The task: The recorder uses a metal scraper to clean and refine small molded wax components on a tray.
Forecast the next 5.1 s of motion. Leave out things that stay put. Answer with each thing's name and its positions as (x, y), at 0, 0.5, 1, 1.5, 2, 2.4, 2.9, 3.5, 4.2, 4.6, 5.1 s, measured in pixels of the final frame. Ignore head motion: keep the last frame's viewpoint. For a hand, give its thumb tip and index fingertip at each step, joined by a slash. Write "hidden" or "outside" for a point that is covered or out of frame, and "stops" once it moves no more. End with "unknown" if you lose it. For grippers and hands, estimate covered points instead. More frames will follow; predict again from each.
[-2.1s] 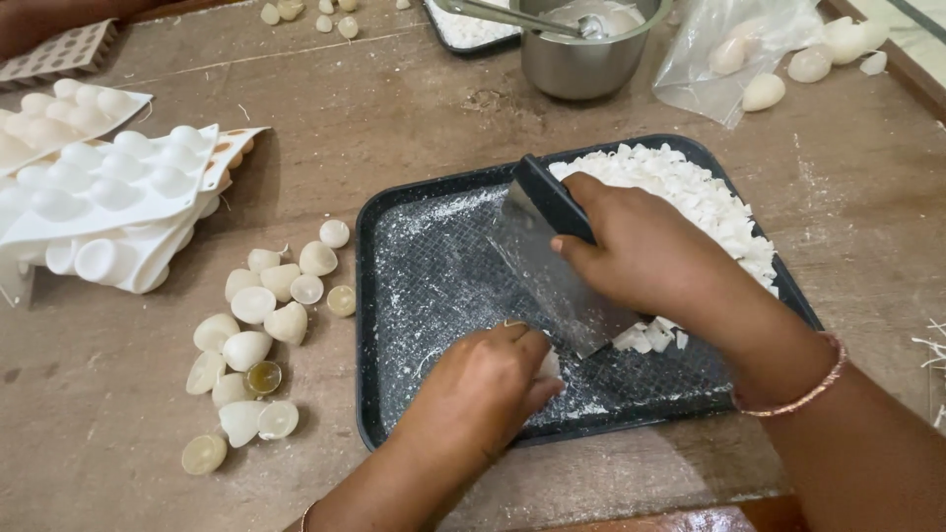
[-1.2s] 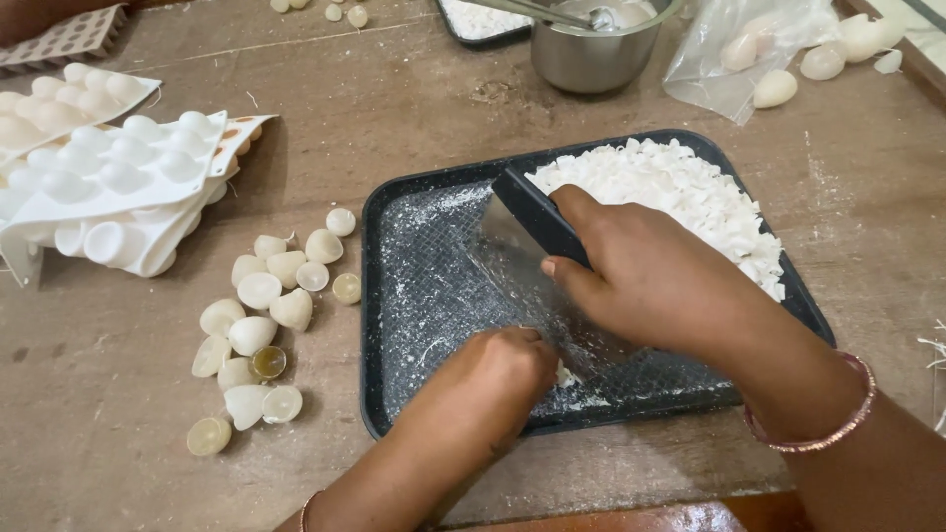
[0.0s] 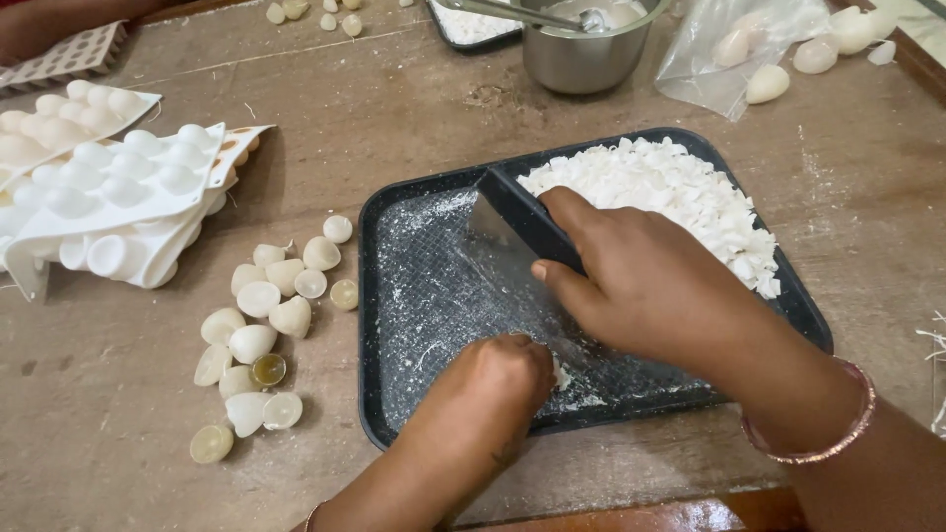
metal scraper with black handle: (529, 259) (524, 281) (500, 298) (534, 259) (530, 250) (525, 263) (519, 278) (528, 279) (500, 291) (483, 299) (477, 292)
left hand: (516, 402)/(532, 395) (515, 403)/(536, 389) (517, 397)/(533, 392) (508, 388)/(545, 361) (548, 392)/(532, 400) (552, 396)/(550, 388) (514, 415)/(536, 403) (520, 423)/(533, 411) (524, 404)/(538, 402) (523, 406)/(540, 406) (538, 385)/(536, 390)
right hand: (535, 277)/(555, 235) (541, 299)/(550, 252) (528, 336)/(520, 279) (539, 273)/(562, 237) (537, 266)/(553, 234) (531, 281)/(550, 243) (531, 301)/(543, 255) (542, 302)/(555, 261) (517, 327)/(517, 284) (525, 325)/(508, 288) (509, 322)/(497, 281)

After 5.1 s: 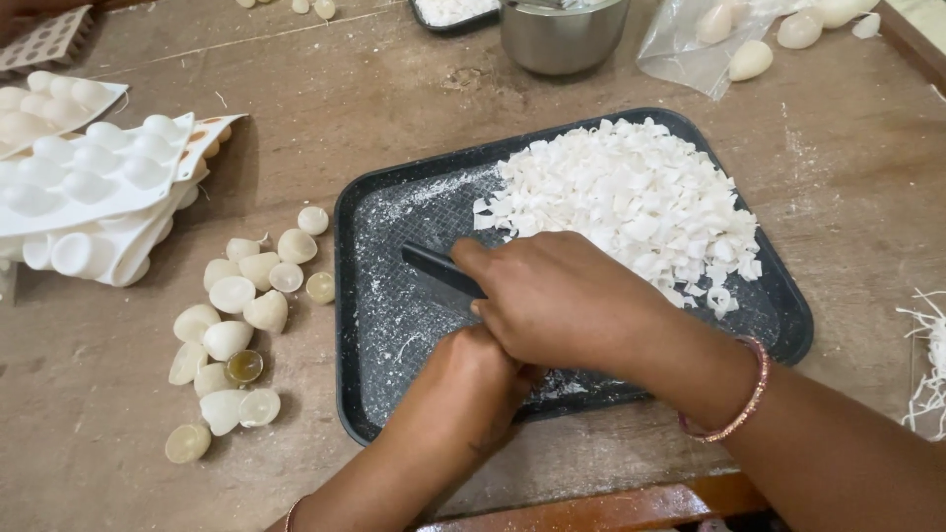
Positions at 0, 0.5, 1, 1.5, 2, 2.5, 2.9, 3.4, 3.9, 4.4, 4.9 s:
metal scraper with black handle: (455, 281) (540, 262) (519, 256) (495, 249) (488, 260) (463, 261) (508, 254) (495, 261) (464, 281) (460, 264) (500, 253)
small white wax piece with wick: (527, 358) (519, 358) (510, 364) (512, 349) (514, 342) (520, 342) stops
left hand: (521, 374)/(519, 378) (515, 368)/(489, 376) (500, 381)/(508, 360) (514, 370)/(492, 370) (511, 358)/(494, 368) (488, 381)/(500, 377) (516, 357)/(501, 371) (519, 357)/(502, 368) (500, 367)/(501, 372) (482, 369)/(497, 375) (506, 351)/(514, 354)
right hand: (488, 311)/(476, 269) (534, 242)/(542, 207) (523, 243)/(523, 200) (498, 257)/(510, 216) (497, 279)/(505, 217) (488, 292)/(491, 245) (516, 260)/(526, 220) (503, 284)/(515, 223) (495, 322)/(500, 271) (483, 290)/(481, 256) (506, 271)/(531, 234)

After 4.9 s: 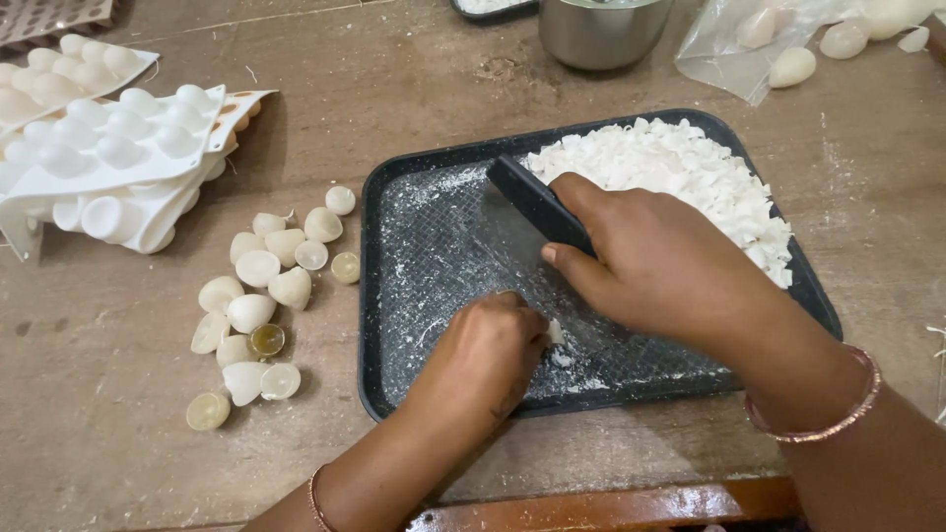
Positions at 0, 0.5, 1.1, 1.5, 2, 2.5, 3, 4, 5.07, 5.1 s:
metal scraper with black handle: (541, 239) (518, 250) (545, 241) (529, 250) (553, 242) (538, 241) (536, 263) (556, 233) (533, 244) (536, 244)
left hand: (535, 338)/(542, 342) (506, 357)/(533, 342) (512, 352)/(535, 349) (510, 354)/(538, 341) (539, 342)/(534, 326) (547, 354)/(542, 326) (537, 349)/(533, 352) (537, 340)/(538, 318) (543, 358)/(540, 360) (548, 356)/(539, 361)
right hand: (546, 258)/(572, 223) (527, 266)/(546, 233) (555, 250)/(575, 227) (535, 270)/(556, 235) (558, 229)/(566, 203) (540, 245)/(558, 219) (542, 277)/(557, 239) (562, 243)/(577, 217) (539, 248)/(556, 221) (539, 247)/(555, 220)

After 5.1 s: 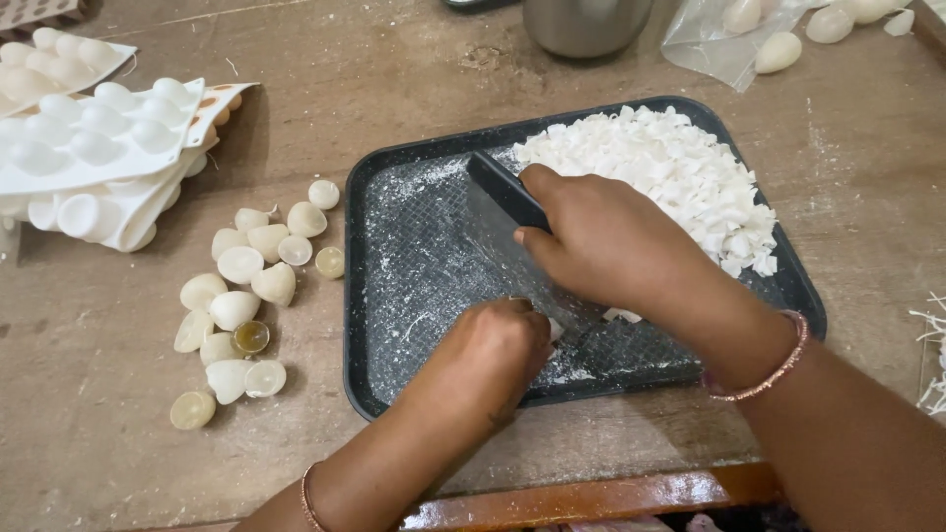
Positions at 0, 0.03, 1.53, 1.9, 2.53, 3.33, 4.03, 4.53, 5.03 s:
metal scraper with black handle: (520, 236) (523, 236) (503, 244) (468, 238) (513, 237) (535, 222) (545, 240) (516, 265) (553, 262)
small white wax piece with wick: (554, 330) (554, 331) hidden hidden (550, 339) (540, 337) (504, 333) (500, 334) (487, 341)
left hand: (534, 352)/(530, 355) (538, 350)/(530, 355) (523, 353)/(528, 352) (521, 350)/(525, 352) (529, 357)/(532, 358) (538, 357)/(527, 346) (496, 352)/(497, 333) (494, 345)/(489, 335) (481, 362)/(476, 340)
right hand: (527, 241)/(544, 213) (527, 239)/(542, 211) (512, 264)/(536, 222) (493, 277)/(502, 242) (521, 255)/(551, 224) (535, 215)/(558, 198) (543, 233)/(567, 210) (515, 269)/(542, 247) (551, 250)/(568, 214)

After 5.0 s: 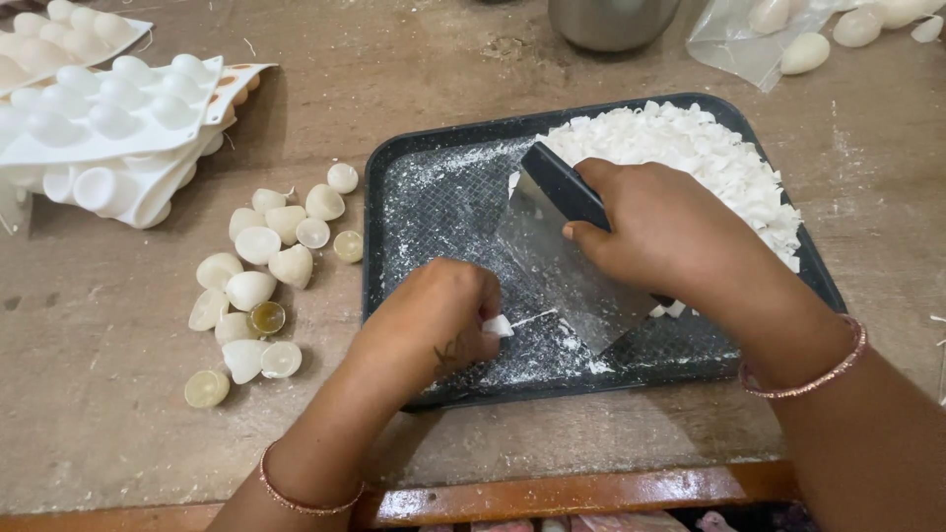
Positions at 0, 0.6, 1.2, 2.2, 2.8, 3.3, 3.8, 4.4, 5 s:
metal scraper with black handle: (569, 248) (565, 235) (509, 264) (510, 241) (523, 240) (525, 239) (526, 241) (572, 253) (558, 206)
small white wax piece with wick: (498, 325) (498, 316) (488, 313) (492, 282) (465, 253) (463, 245) (358, 187) (466, 235) (509, 282)
left hand: (491, 346)/(488, 323) (490, 333)/(483, 318) (480, 332)/(468, 311) (497, 298)/(476, 289) (476, 262)/(453, 252) (473, 252)/(448, 245) (356, 175)/(362, 178) (468, 234)/(474, 231) (516, 287)/(521, 273)
right hand: (569, 236)/(587, 201) (568, 234)/(576, 205) (518, 279)/(527, 241) (539, 274)/(546, 233) (549, 269)/(555, 230) (551, 271)/(558, 232) (551, 270)/(555, 227) (562, 252)/(584, 226) (564, 210)/(594, 183)

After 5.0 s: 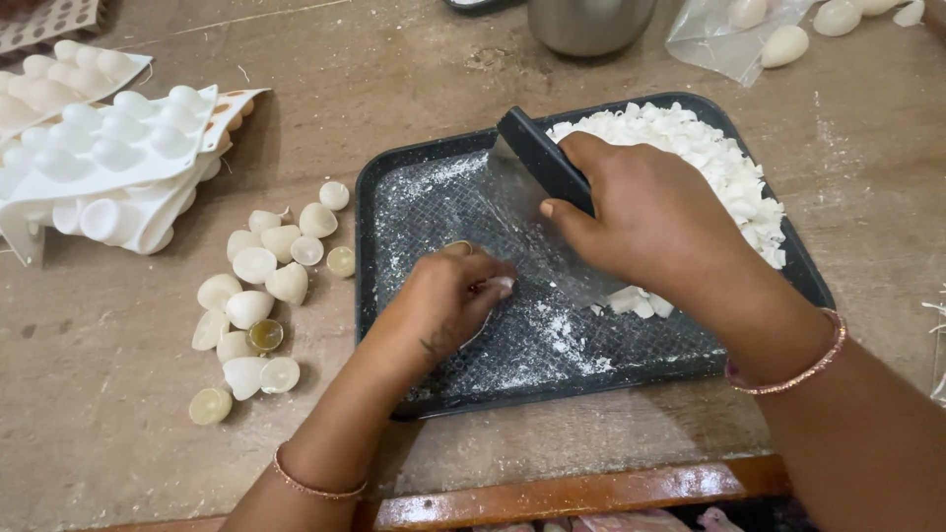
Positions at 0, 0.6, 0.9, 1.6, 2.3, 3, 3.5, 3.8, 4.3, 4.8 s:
metal scraper with black handle: (544, 207) (513, 205) (512, 208) (462, 211) (507, 205) (496, 213) (496, 214) (489, 209) (465, 215) (560, 200)
small white wax piece with wick: (501, 284) (525, 306) (528, 310) hidden hidden hidden hidden hidden hidden (518, 308)
left hand: (508, 289)/(513, 274) (527, 318)/(515, 306) (526, 322)/(516, 319) (505, 318)/(509, 326) (522, 325)/(524, 325) (511, 326)/(517, 323) (518, 323)/(516, 323) (517, 322)/(518, 321) (526, 322)/(525, 318) (523, 329)/(527, 290)
right hand: (550, 210)/(579, 182) (524, 222)/(556, 197) (525, 222)/(554, 198) (477, 239)/(492, 199) (525, 222)/(552, 191) (512, 231)/(534, 198) (512, 234)/(533, 192) (508, 235)/(523, 204) (479, 232)/(483, 202) (568, 187)/(584, 165)

